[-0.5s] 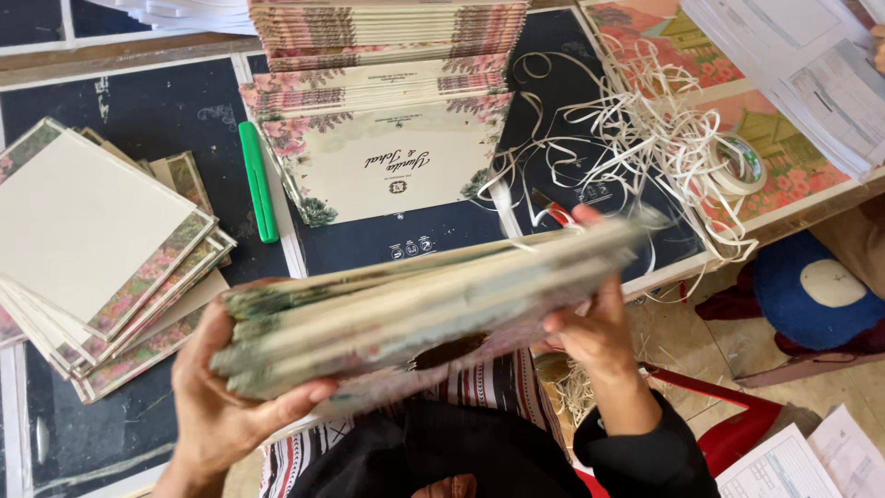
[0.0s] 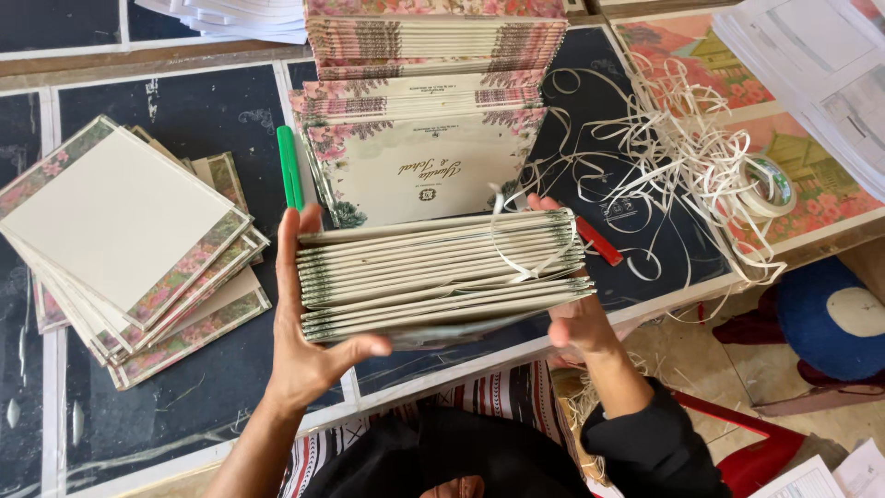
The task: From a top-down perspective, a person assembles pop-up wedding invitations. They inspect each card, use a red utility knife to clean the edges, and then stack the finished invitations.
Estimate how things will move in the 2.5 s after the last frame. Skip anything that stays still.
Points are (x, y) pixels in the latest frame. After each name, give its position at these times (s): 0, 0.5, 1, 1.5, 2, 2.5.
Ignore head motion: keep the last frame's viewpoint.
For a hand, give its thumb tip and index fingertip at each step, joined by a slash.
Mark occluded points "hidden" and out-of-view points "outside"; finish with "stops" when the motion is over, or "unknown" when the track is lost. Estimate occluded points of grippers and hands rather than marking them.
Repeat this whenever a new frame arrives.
bundle of floral wedding invitations: (440, 277) (436, 277) (432, 273) (457, 218) outside outside
white tape backing strip: (514, 263) (775, 76) hidden hidden hidden hidden
left hand: (380, 352)/(295, 220) (381, 332)/(321, 249) (386, 357)/(319, 241) (363, 303)/(302, 216) outside (159, 128)/(116, 109)
right hand: (575, 330)/(552, 211) (823, 40)/(808, 53) (530, 332)/(531, 226) (535, 271)/(558, 200) outside (532, 137)/(562, 107)

